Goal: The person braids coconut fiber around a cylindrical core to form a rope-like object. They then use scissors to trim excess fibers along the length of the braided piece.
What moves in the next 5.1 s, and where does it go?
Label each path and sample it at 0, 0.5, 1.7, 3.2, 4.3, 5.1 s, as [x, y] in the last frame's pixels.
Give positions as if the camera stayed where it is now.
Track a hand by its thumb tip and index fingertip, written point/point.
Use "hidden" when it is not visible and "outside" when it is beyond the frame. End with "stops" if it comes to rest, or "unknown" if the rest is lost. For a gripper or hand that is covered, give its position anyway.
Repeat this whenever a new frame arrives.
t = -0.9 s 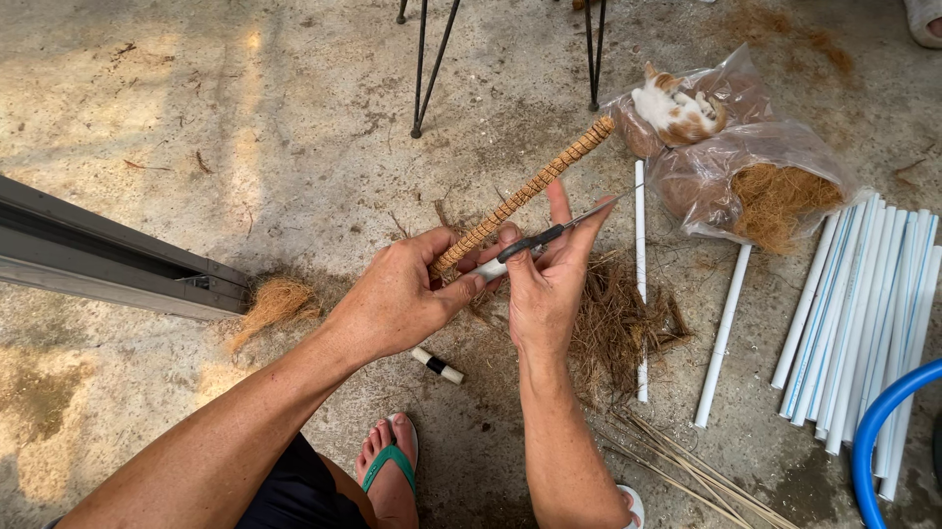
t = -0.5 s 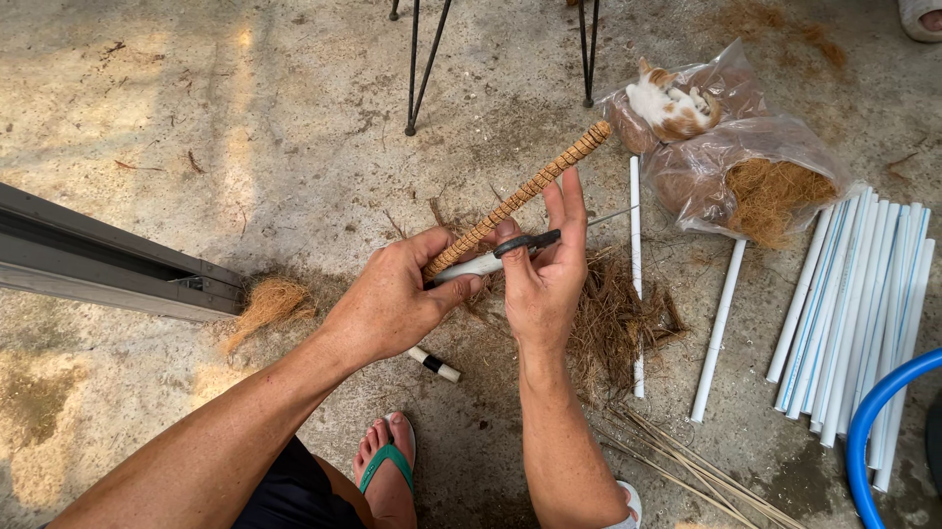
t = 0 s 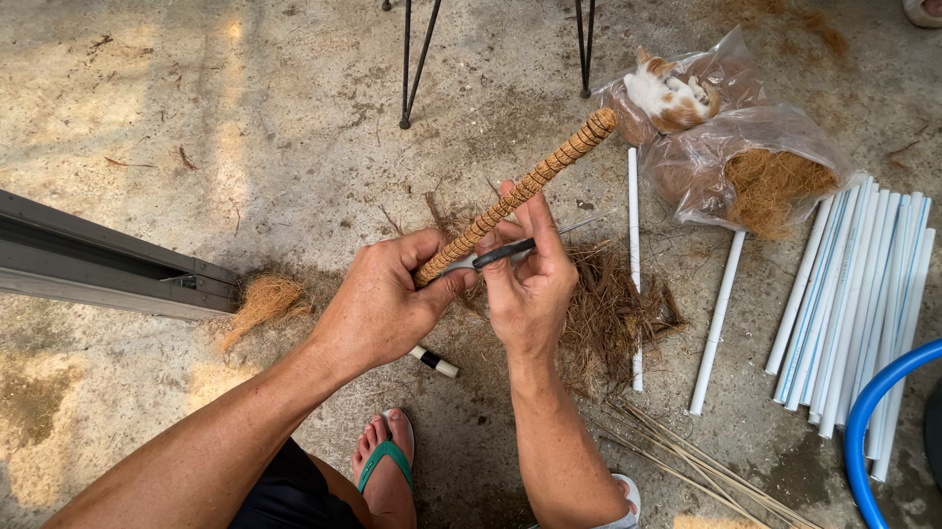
coconut fiber wrapped pole: [515, 197] [509, 192] [463, 147] [363, 172] [413, 195] [421, 206]
black and gray handled scissors: [518, 247] [511, 244] [499, 223] [509, 248] [449, 262] [449, 267]
left hand: [469, 280]/[451, 286] [467, 276]/[438, 283] [444, 238]/[431, 233] [423, 220]/[420, 200] [373, 201]/[389, 184] [395, 212]/[408, 197]
right hand: [485, 240]/[532, 187] [475, 236]/[533, 179] [469, 252]/[469, 239] [484, 264]/[468, 227] [408, 313]/[423, 280] [415, 312]/[419, 272]

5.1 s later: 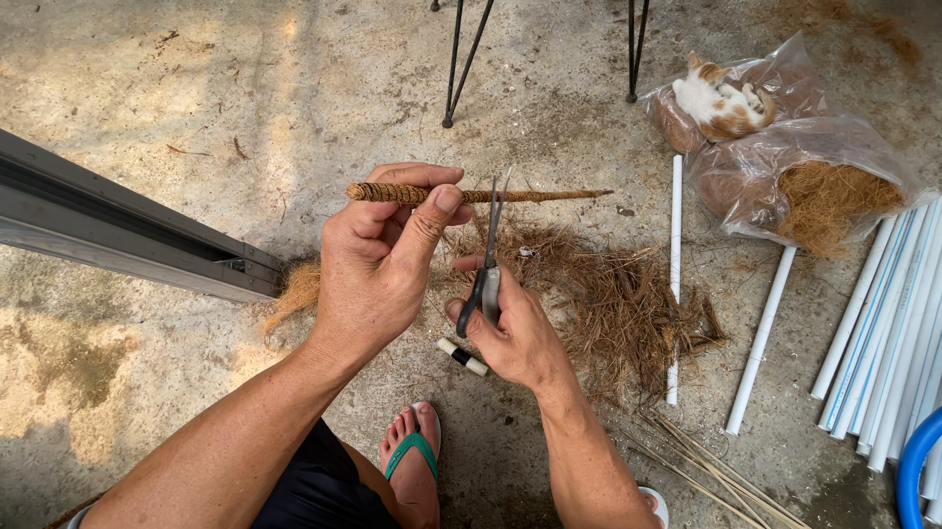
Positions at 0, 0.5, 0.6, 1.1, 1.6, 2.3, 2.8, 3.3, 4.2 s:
coconut fiber wrapped pole: [471, 195] [473, 192] [475, 194] [477, 199] [477, 199] [482, 198] [476, 196] [474, 191] [459, 181]
black and gray handled scissors: [489, 262] [481, 271] [478, 271] [476, 270] [480, 267] [482, 264] [498, 251] [514, 246] [494, 244]
left hand: [447, 199]/[459, 186] [452, 203]/[461, 168] [454, 205]/[464, 170] [461, 209]/[468, 176] [461, 207]/[466, 173] [453, 208]/[461, 168] [448, 201]/[457, 181] [441, 198]/[448, 175] [422, 182]/[429, 166]
right hand: [453, 303]/[459, 265] [445, 320]/[451, 274] [442, 320]/[451, 276] [450, 315]/[451, 276] [446, 312]/[448, 266] [450, 308]/[458, 254] [467, 297]/[506, 226] [482, 285]/[544, 212] [473, 292]/[503, 254]

